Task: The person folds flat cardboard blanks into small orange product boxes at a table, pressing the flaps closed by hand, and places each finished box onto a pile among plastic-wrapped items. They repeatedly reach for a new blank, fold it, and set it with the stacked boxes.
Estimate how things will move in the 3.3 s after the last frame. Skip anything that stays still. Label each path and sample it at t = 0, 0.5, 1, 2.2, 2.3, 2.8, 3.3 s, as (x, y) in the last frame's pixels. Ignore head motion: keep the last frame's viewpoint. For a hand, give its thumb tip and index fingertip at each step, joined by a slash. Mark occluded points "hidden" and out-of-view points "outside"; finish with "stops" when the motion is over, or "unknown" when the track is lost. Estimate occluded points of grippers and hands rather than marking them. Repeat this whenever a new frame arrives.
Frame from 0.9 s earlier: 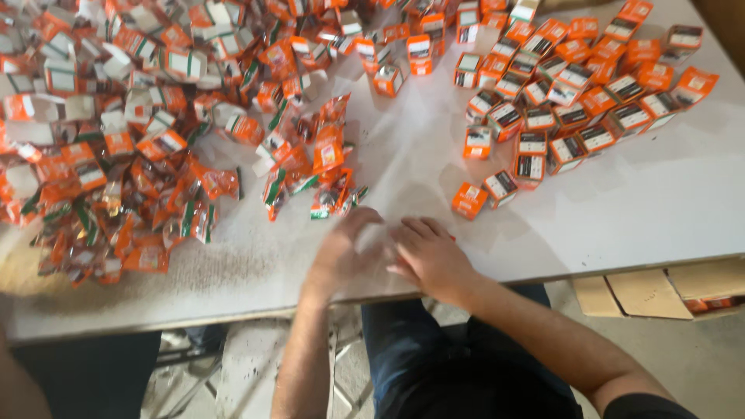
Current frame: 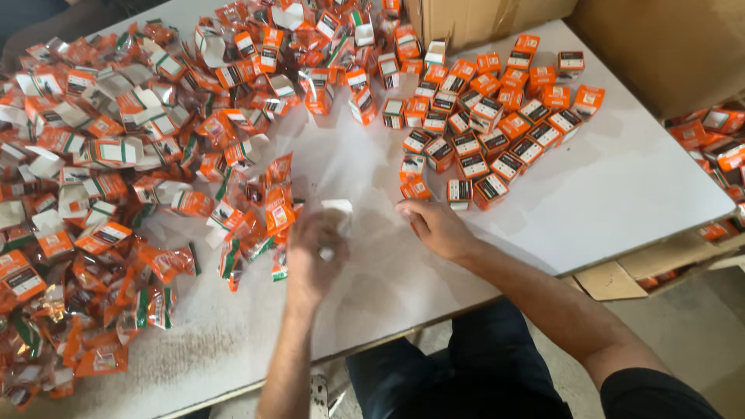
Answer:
small orange box with open white flaps: (334, 223) (405, 289) (396, 286) (396, 284) stops
left hand: (344, 242)/(336, 219) (389, 314)/(394, 289) (408, 306)/(390, 286) (407, 301)/(389, 271) (408, 302)/(390, 271) (408, 304)/(396, 274) (402, 303)/(394, 281)
right hand: (410, 219)/(401, 213) (408, 276)/(412, 264) (399, 268)/(407, 257) (400, 301)/(394, 278) (408, 300)/(401, 280) (407, 295)/(400, 278) (409, 298)/(400, 274)

